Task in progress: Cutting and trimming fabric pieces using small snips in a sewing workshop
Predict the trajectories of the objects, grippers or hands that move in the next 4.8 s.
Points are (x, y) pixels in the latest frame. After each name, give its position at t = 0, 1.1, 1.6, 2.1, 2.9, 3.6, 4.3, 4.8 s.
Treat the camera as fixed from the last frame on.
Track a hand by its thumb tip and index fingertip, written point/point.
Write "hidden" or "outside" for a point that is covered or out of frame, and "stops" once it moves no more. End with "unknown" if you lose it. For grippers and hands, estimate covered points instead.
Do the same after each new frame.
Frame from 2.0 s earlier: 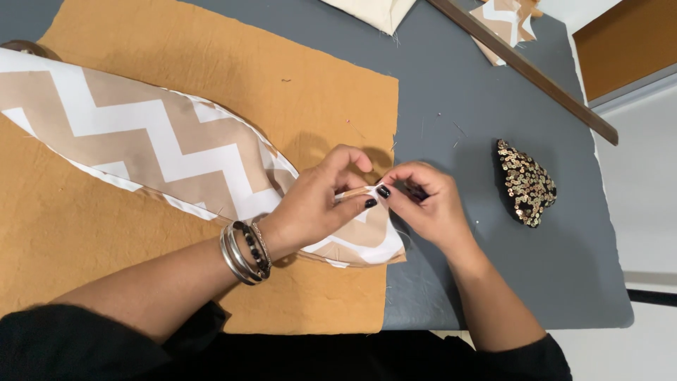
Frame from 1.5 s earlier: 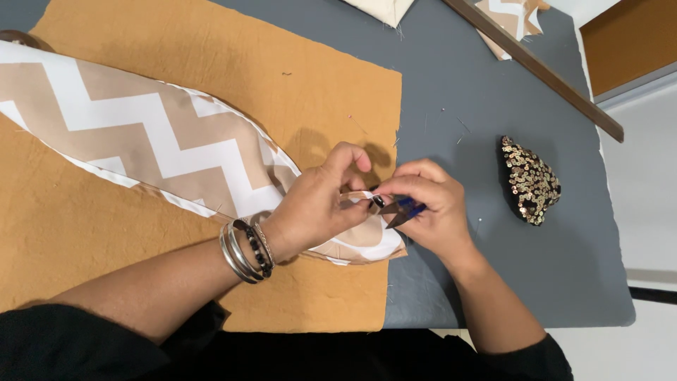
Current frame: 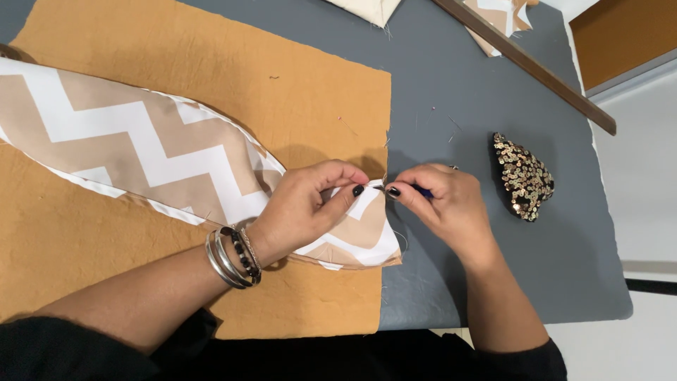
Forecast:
small blue-handled thread snips: (407, 189) (404, 196) (408, 213) (404, 198) (408, 184) (407, 200) (404, 200) (413, 198)
left hand: (355, 192)/(365, 182) (357, 194)/(367, 188) (361, 197)/(370, 190) (365, 210)/(362, 180) (363, 204)/(380, 196) (364, 200)/(373, 182) (365, 203)/(375, 186) (363, 204)/(374, 189)
right hand: (393, 184)/(396, 188) (386, 192)/(392, 197) (380, 200)/(384, 188) (376, 196)/(380, 193) (378, 187)/(380, 188) (397, 192)/(392, 197) (394, 191)/(393, 203) (403, 189)/(394, 198)

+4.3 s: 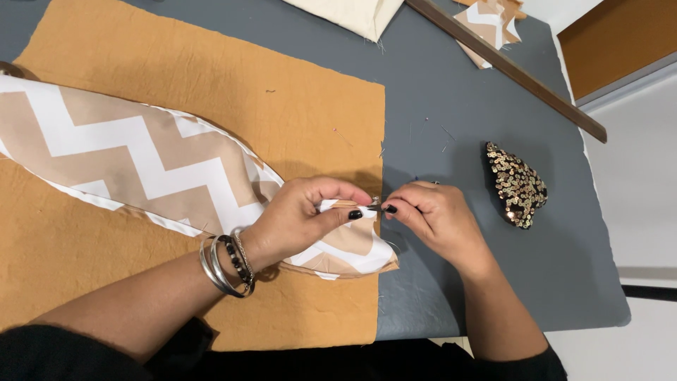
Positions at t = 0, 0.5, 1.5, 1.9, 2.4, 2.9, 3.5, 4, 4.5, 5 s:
small blue-handled thread snips: (399, 208) (407, 206) (393, 218) (403, 205) (408, 198) (403, 207) (401, 207) (395, 208) (414, 203) (393, 235)
right hand: (389, 200)/(388, 212) (396, 198)/(388, 207) (362, 215)/(371, 204) (374, 213)/(375, 203) (381, 201)/(383, 195) (393, 202)/(389, 205) (390, 205)/(388, 206) (385, 208)/(385, 206) (374, 228)/(379, 197) (379, 216)/(375, 212)

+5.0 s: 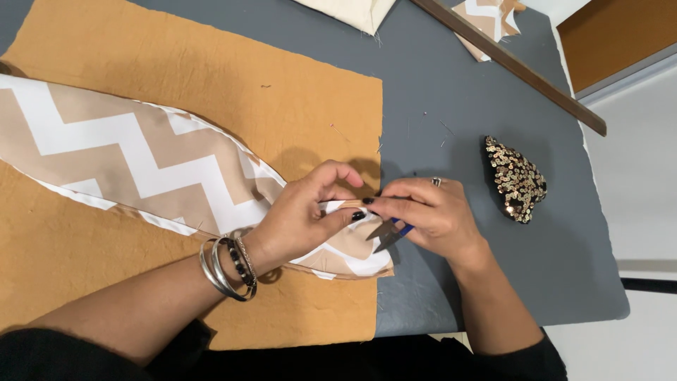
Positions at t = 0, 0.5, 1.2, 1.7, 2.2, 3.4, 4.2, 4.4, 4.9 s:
beige and white chevron fabric piece: (184, 171) (186, 170) (189, 186) (183, 194) (212, 207) (204, 227) stops
small blue-handled thread snips: (394, 231) (391, 229) (434, 195) (381, 331) (378, 355) (395, 366) (396, 366) outside outside
left hand: (359, 214)/(363, 181) (358, 224)/(365, 185) (329, 204)/(330, 195) (221, 264)/(232, 225) outside (354, 371)/(357, 351) (355, 374)/(355, 377) (354, 371)/outside (355, 372)/outside
right hand: (379, 212)/(375, 208) (374, 216)/(373, 208) (405, 194)/(408, 188) (358, 336)/(353, 335) (361, 362)/(358, 357) (378, 363)/(374, 363) (377, 360)/(373, 364) outside/(392, 375) outside

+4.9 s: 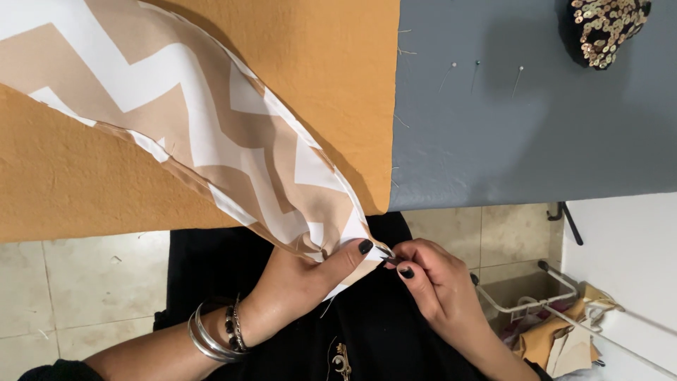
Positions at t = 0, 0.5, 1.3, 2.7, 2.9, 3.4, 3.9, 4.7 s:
small blue-handled thread snips: (404, 266) (400, 260) (396, 255) (410, 275) (407, 264) (418, 243) (434, 263) (398, 262)
left hand: (360, 244)/(354, 253) (358, 243)/(358, 244) (358, 243)/(358, 240) (355, 247)/(357, 235) (355, 246)/(356, 228) (356, 244)/(356, 225) (358, 241)/(366, 237) (360, 241)/(373, 233)
right hand: (404, 261)/(397, 267) (401, 256)/(393, 259) (397, 253)/(396, 260) (371, 257)/(378, 243) (381, 257)/(382, 241) (390, 242)/(386, 246) (425, 279)/(413, 242) (401, 264)/(389, 272)

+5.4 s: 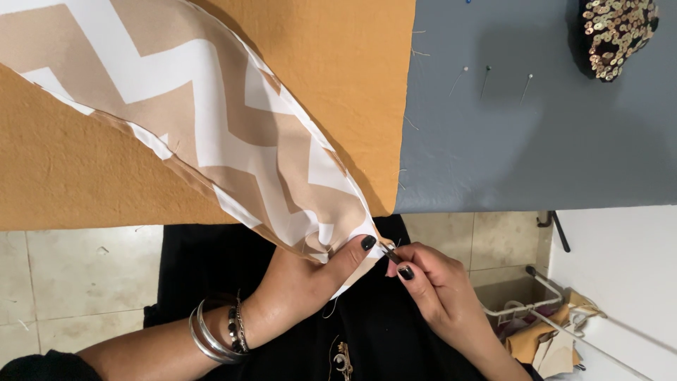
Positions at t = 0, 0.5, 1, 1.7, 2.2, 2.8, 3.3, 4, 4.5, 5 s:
small blue-handled thread snips: (401, 264) (400, 263) (398, 259) (396, 263) (429, 270) (427, 252) (438, 275) (400, 263) (400, 259) (395, 256)
right hand: (404, 266)/(392, 276) (402, 264)/(390, 275) (398, 260)/(392, 271) (393, 262)/(391, 273) (395, 278)/(398, 257) (395, 244)/(396, 249) (433, 274)/(412, 255) (405, 265)/(388, 265) (405, 262)/(389, 261) (399, 256)/(387, 270)

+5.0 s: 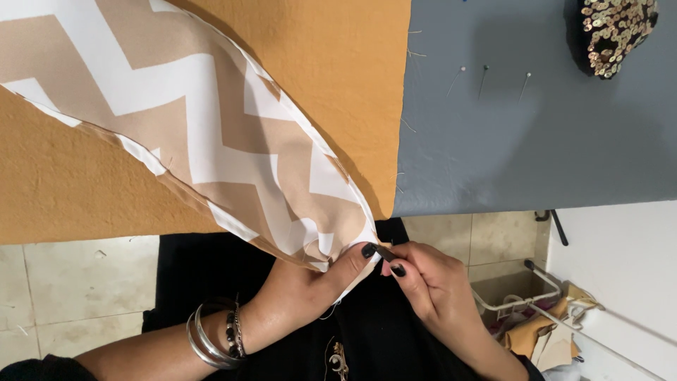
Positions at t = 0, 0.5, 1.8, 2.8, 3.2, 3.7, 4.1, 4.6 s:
small blue-handled thread snips: (395, 261) (425, 271) (409, 308) (429, 253) (402, 268) (401, 266) (399, 264) (418, 270)
left hand: (363, 249)/(369, 239) (364, 250)/(360, 230) (362, 250)/(360, 242) (364, 256)/(369, 238) (367, 254)/(377, 239) stops
right hand: (399, 261)/(387, 275) (386, 266)/(392, 241) (374, 330)/(389, 286) (405, 257)/(408, 240) (408, 271)/(391, 268) (408, 268)/(391, 267) (403, 263)/(392, 270) (405, 280)/(398, 264)

